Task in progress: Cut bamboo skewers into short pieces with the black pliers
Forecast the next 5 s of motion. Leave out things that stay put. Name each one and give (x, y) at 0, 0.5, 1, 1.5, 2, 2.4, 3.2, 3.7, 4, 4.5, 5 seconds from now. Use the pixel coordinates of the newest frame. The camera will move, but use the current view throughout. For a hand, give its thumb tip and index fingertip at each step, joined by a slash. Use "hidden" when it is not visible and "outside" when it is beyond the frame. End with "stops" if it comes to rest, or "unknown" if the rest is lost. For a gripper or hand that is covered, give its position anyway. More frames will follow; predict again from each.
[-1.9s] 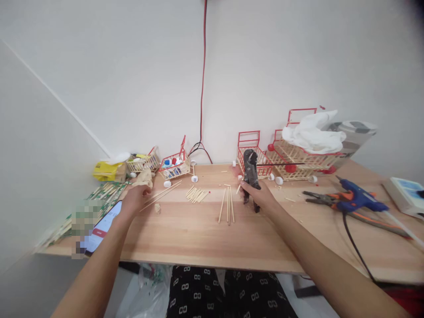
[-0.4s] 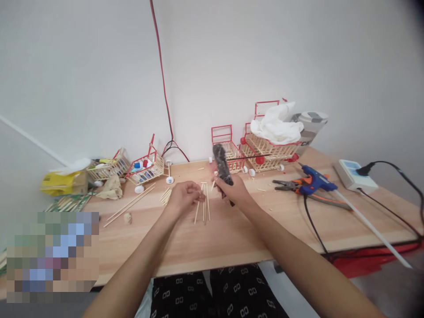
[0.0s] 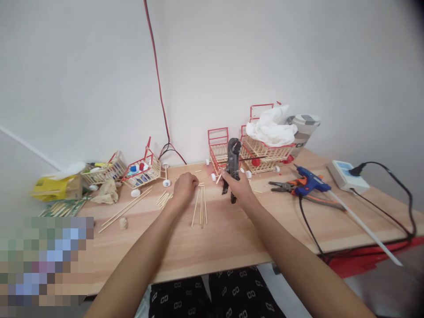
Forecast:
black pliers: (233, 165) (228, 167) (220, 173) (220, 171) (221, 171) (219, 171) (215, 174) (214, 173) (234, 189) (221, 197) (222, 198)
long bamboo skewer: (126, 211) (131, 204) (168, 187) (211, 177) (211, 177) (211, 175) (210, 173) (212, 165) (198, 160) (204, 171) (206, 178)
short bamboo piece: (219, 178) (215, 183) (209, 190) (209, 193) (208, 190) (209, 190) (207, 194) (207, 189) (196, 183) (200, 192) (202, 194)
left hand: (197, 182)/(200, 184) (116, 217)/(119, 218) (169, 198)/(170, 195) (213, 184)/(210, 193) (209, 196)/(208, 202) (209, 200)/(210, 201) (206, 191)/(206, 190) (211, 192)/(210, 197) (197, 190)/(198, 194) (200, 199)/(201, 204) (202, 201)/(204, 204)
right hand: (221, 170)/(222, 178) (216, 175)/(218, 184) (208, 182)/(207, 185) (211, 180)/(216, 188) (210, 180)/(214, 188) (209, 181)/(213, 189) (208, 186)/(213, 191) (210, 184)/(214, 189) (228, 196)/(236, 207) (216, 203)/(222, 213) (219, 205)/(227, 215)

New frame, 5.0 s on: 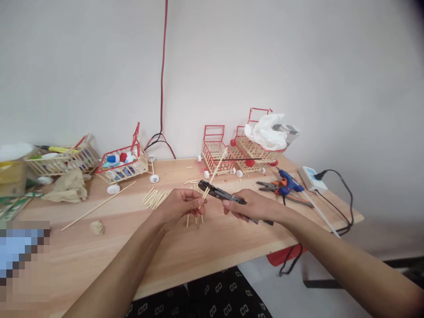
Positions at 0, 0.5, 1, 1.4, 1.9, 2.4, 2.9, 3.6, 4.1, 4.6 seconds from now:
black pliers: (225, 197) (225, 198) (226, 202) (229, 208) (230, 207) (238, 182) (274, 182) (227, 171) (208, 160) (210, 162)
long bamboo skewer: (214, 176) (214, 178) (218, 186) (221, 189) hidden hidden hidden (217, 180) (199, 171) (202, 170)
short bamboo piece: (205, 193) (205, 196) (208, 203) (210, 207) (210, 208) (206, 201) (210, 194) (216, 184) (196, 181) (199, 181)
left hand: (207, 201)/(205, 204) (207, 202)/(205, 205) (212, 206)/(207, 209) (214, 212)/(209, 215) (215, 213)/(209, 214) (209, 199)/(205, 201) (228, 188)/(231, 193) (226, 189)/(218, 191) (198, 184)/(200, 180) (206, 187)/(196, 181)
right hand: (224, 205)/(228, 215) (223, 207)/(231, 216) (225, 208)/(241, 222) (227, 214)/(245, 225) (228, 214)/(248, 224) (233, 188)/(230, 197) (266, 183)/(252, 185) (220, 182)/(222, 188) (196, 170)/(202, 178) (200, 172)/(205, 180)

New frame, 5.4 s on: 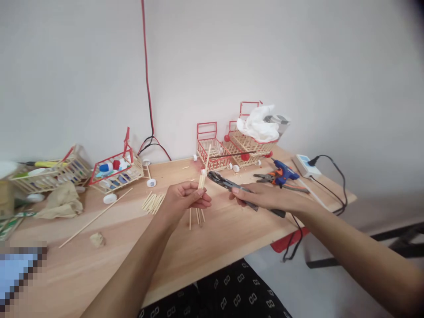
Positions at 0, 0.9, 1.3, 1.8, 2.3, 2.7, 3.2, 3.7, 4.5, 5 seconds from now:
black pliers: (235, 187) (228, 191) (228, 191) (226, 193) (226, 200) (225, 200) (224, 158) (224, 163) (231, 168) (224, 165)
long bamboo skewer: (207, 164) (214, 172) (215, 171) (213, 181) (213, 192) hidden hidden hidden (210, 176) (214, 188)
short bamboo piece: (201, 182) (207, 188) (206, 189) (207, 194) (209, 203) (207, 202) (177, 172) (189, 168) (199, 175) (210, 185)
left hand: (207, 190)/(206, 193) (213, 197)/(212, 196) (213, 197)/(212, 195) (214, 200)/(212, 201) (217, 207)/(213, 213) (215, 207)/(209, 210) (180, 173)/(181, 175) (189, 171)/(188, 175) (203, 181)/(204, 180) (215, 192)/(212, 195)
right hand: (235, 191)/(238, 205) (227, 194)/(232, 209) (227, 195)/(233, 208) (225, 197)/(238, 211) (224, 201)/(242, 219) (227, 202)/(245, 218) (231, 158)/(213, 174) (228, 163)/(214, 179) (221, 177)/(217, 177) (217, 174)/(219, 183)

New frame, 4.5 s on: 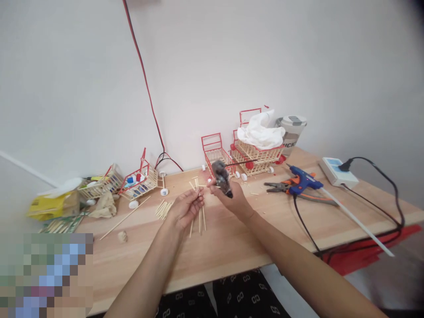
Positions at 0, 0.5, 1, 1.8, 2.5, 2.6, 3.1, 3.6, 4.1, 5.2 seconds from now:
black pliers: (223, 178) (218, 176) (219, 175) (218, 177) (210, 181) (210, 181) (228, 204) (228, 205) (229, 205) (221, 206)
long bamboo skewer: (205, 186) (208, 198) (210, 197) (208, 191) (203, 187) (202, 187) (198, 189) (207, 197) (209, 195) (208, 203)
short bamboo piece: (197, 185) (205, 195) (205, 195) (206, 189) (200, 185) (199, 184) (193, 193) (202, 198) (204, 198) (204, 202)
left hand: (200, 191)/(201, 190) (208, 201)/(208, 205) (213, 201)/(211, 204) (216, 195)/(216, 198) (210, 189)/(209, 194) (207, 188)/(207, 193) (200, 199)/(200, 203) (209, 205)/(208, 210) (210, 206)/(210, 210) (206, 209)/(207, 218)
right hand: (212, 188)/(211, 188) (209, 185)/(215, 193) (210, 183)/(217, 193) (210, 187)/(217, 193) (205, 196)/(208, 187) (204, 196)/(206, 187) (226, 201)/(223, 213) (223, 202)/(225, 217) (224, 202)/(228, 218) (216, 208)/(235, 222)

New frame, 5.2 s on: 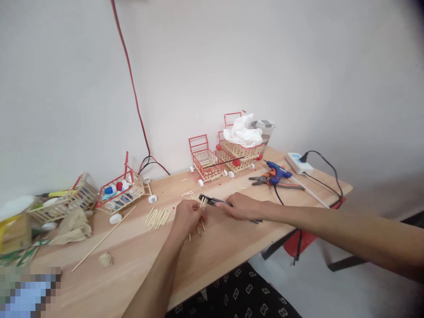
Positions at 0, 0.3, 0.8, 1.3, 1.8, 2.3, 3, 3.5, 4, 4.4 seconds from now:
black pliers: (219, 203) (217, 202) (216, 203) (224, 197) (236, 194) (241, 193) (240, 194) (222, 182) (209, 164) (202, 170)
long bamboo skewer: (205, 202) (204, 202) (203, 203) (196, 197) hidden hidden hidden hidden hidden hidden
long bamboo skewer: (104, 238) (104, 238) (104, 238) (104, 238) (104, 238) (119, 222) (100, 239) (174, 196) (200, 181) (197, 179)
short bamboo piece: (201, 202) (201, 203) (200, 203) (193, 197) (143, 213) hidden hidden (172, 211) (199, 188) (195, 190)
left hand: (204, 209)/(206, 218) (201, 210)/(205, 218) (202, 209)/(204, 215) (198, 203)/(199, 210) (144, 215)/(141, 225) (111, 228)/(112, 231) (84, 256)/(90, 259) (181, 218)/(179, 218) (203, 193)/(207, 197) (199, 192)/(203, 198)
right hand: (215, 205)/(233, 217) (215, 205)/(229, 216) (215, 208)/(229, 216) (225, 192)/(229, 212) (238, 188)/(235, 206) (244, 193)/(239, 206) (241, 193)/(238, 206) (214, 200)/(209, 193) (201, 174)/(204, 180) (195, 182)/(201, 189)

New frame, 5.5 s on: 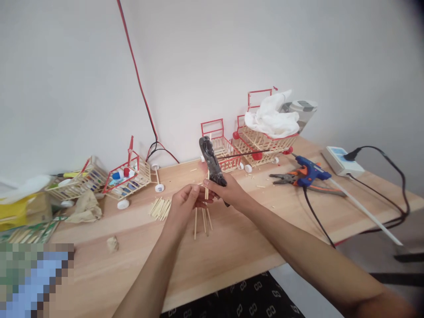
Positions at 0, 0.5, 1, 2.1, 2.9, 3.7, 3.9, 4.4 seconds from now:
black pliers: (213, 165) (206, 170) (244, 199) (234, 203) (233, 206) (232, 205) (235, 206) (319, 146)
long bamboo skewer: (208, 170) (203, 166) (207, 163) (220, 179) (222, 184) (261, 205) (274, 212) (315, 235)
short bamboo piece: (206, 193) (202, 191) (204, 187) (213, 200) (214, 203) (213, 211) (210, 205) (231, 197)
left hand: (201, 186)/(208, 192) (207, 195)/(207, 200) (206, 197)/(206, 203) (217, 209)/(219, 208) (218, 211)/(217, 215) (218, 218)/(214, 223) (214, 214)/(209, 219) (228, 200)/(227, 202)
right hand: (203, 182)/(211, 188) (202, 186)/(207, 188) (243, 206)/(245, 216) (234, 212)/(247, 221) (234, 214)/(253, 224) (233, 216)/(250, 225) (240, 217)/(254, 226) (330, 154)/(285, 171)

